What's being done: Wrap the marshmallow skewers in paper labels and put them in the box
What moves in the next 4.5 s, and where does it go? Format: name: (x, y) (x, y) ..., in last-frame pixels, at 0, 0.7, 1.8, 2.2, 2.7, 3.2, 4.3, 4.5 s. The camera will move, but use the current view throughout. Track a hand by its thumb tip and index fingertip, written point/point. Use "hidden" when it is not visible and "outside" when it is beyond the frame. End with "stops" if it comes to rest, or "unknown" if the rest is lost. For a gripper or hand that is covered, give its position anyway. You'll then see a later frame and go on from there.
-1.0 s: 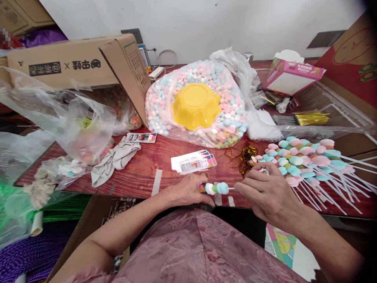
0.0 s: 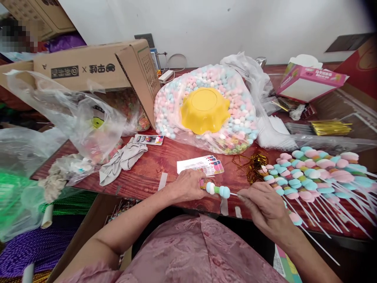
pastel marshmallow skewer: (213, 189) (213, 192) (202, 166) (198, 164) (192, 167) (190, 168) (186, 165) (185, 163)
clear printed wrapper sleeve: (203, 185) (202, 190) (177, 140) (176, 142) (173, 144) (174, 150) (167, 149) (177, 156)
left hand: (214, 195)/(205, 188) (211, 210)/(209, 195) (183, 139)/(193, 141) (188, 138)/(184, 152) (188, 148)/(183, 153) (189, 152)/(184, 156) (180, 148)/(179, 154) (194, 158)/(189, 165)
right hand: (245, 197)/(239, 198) (243, 192)/(237, 196) (214, 182)/(212, 185) (219, 181)/(214, 176) (205, 182)/(204, 190) (204, 182)/(202, 190) (202, 178)/(200, 181) (197, 176)/(194, 184)

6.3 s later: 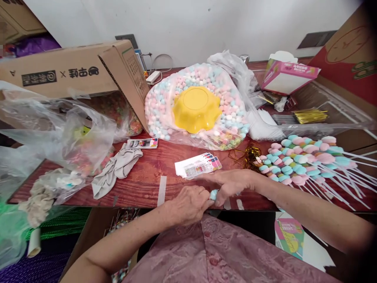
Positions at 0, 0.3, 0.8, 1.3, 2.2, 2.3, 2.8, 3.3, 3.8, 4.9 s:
pastel marshmallow skewer: (214, 194) (208, 199) (211, 172) (207, 159) (217, 164) (217, 164) (216, 165) (225, 166) (242, 214) (232, 256)
clear printed wrapper sleeve: (214, 194) (208, 199) (213, 171) (208, 156) (219, 161) (219, 161) (218, 162) (229, 163) (250, 217) (235, 260)
gold twist tie: hidden hidden hidden hidden (219, 184) (224, 176) (215, 173) (208, 170) (218, 193) hidden
left hand: (211, 203)/(205, 208) (204, 206)/(196, 212) (200, 179)/(198, 190) (210, 171)/(211, 174) (216, 175)/(213, 182) (216, 173)/(212, 184) (211, 178)/(209, 187) (210, 176)/(206, 189) (219, 201)/(216, 206) (208, 234)/(201, 231)
right hand: (214, 201)/(194, 179) (209, 197)/(202, 195) (230, 157)/(229, 158) (230, 169)/(225, 169) (227, 185)/(228, 191) (230, 181)/(226, 184) (213, 182)/(202, 174) (211, 182)/(213, 181) unknown

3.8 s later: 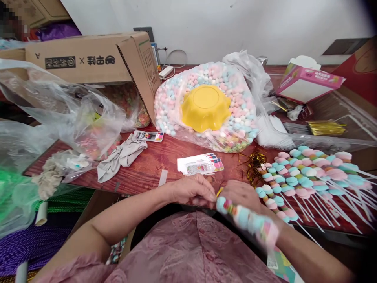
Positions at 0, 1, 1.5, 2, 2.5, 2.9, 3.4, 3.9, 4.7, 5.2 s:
pastel marshmallow skewer: (240, 216) (224, 254) (212, 151) (193, 171) hidden hidden hidden hidden hidden hidden
clear printed wrapper sleeve: (247, 221) (227, 259) (211, 146) (193, 171) hidden hidden hidden hidden hidden hidden
pastel marshmallow skewer: (272, 204) (272, 204) (272, 204) (272, 204) (272, 204) (272, 204) (273, 205) (249, 176) (233, 177) (223, 177)
left hand: (218, 200)/(215, 205) (204, 230)/(196, 227) (214, 174)/(210, 180) (198, 178)/(197, 154) unknown

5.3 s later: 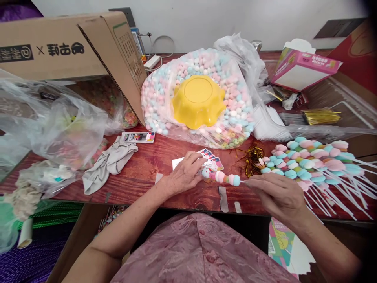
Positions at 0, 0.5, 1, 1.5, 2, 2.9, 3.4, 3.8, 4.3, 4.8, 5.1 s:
pastel marshmallow skewer: (223, 178) (223, 178) (223, 184) (221, 186) (223, 190) (215, 190) (221, 190) (216, 195) (196, 194) (190, 192) (190, 194)
clear printed wrapper sleeve: (202, 171) (205, 178) (205, 184) (205, 187) (207, 189) (206, 189) (207, 193) (192, 210) (172, 209) (164, 209) (179, 206)
left hand: (203, 173)/(207, 168) (203, 186)/(201, 178) (202, 188)/(206, 182) (203, 194)/(208, 182) (216, 202)/(214, 190) (221, 203)/(216, 193) (217, 212)/(214, 197) (221, 223)/(219, 202) (201, 215)/(197, 201) (188, 219)/(191, 200) (198, 218)/(202, 193)
right hand: (254, 185)/(245, 185) (260, 187)/(249, 187) (261, 188)/(248, 189) (262, 190)/(249, 192) (261, 196)/(249, 197) (251, 194)/(241, 195) (255, 189)/(248, 189) (246, 190)/(239, 191) (223, 185)/(219, 192) (216, 183)/(210, 187) (212, 189)/(206, 191)

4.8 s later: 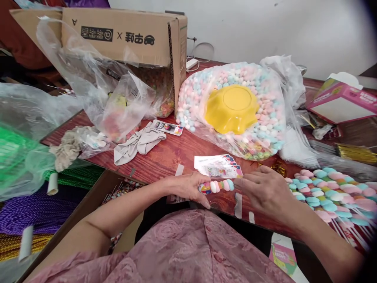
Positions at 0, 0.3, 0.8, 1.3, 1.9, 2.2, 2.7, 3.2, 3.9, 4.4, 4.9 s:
pastel marshmallow skewer: (215, 186) (214, 188) (216, 192) (217, 195) (223, 194) (221, 194) (240, 161) (228, 167) (220, 155) (236, 161) hidden
clear printed wrapper sleeve: (187, 195) (202, 197) (196, 201) (208, 198) (208, 200) (212, 196) (233, 149) (225, 146) (218, 148) (238, 154) hidden
left hand: (211, 210)/(213, 195) (221, 212)/(224, 192) (221, 214)/(241, 187) (214, 212)/(230, 188) (233, 219)/(230, 206) (228, 219)/(222, 203) (247, 180)/(237, 175) (242, 145)/(230, 157) (240, 165)/(239, 173) (248, 187)/(239, 199) (226, 194)/(221, 197)
right hand: (246, 184)/(238, 187) (242, 188)/(234, 189) (229, 200)/(219, 189) (234, 195)/(231, 195) (235, 201)/(227, 185) (273, 200)/(259, 201) (252, 189)/(242, 185) (240, 192)/(232, 187) (230, 184)/(227, 196) (262, 200)/(253, 186) (239, 205)/(235, 196)

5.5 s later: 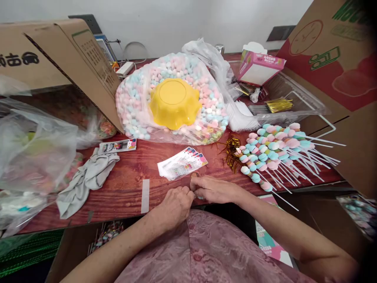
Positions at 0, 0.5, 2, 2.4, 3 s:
pastel marshmallow skewer: hidden (194, 175) (210, 174) (229, 240) (200, 206)
clear printed wrapper sleeve: hidden (195, 174) (213, 171) (234, 243) (202, 208)
gold twist tie: hidden hidden (191, 178) (204, 212) (191, 175)
left hand: (185, 200)/(189, 204) (184, 184)/(179, 195) (197, 185)/(192, 197) (204, 220)/(199, 224) (194, 186)/(186, 189)
right hand: (197, 192)/(194, 196) (211, 165)/(211, 168) unknown

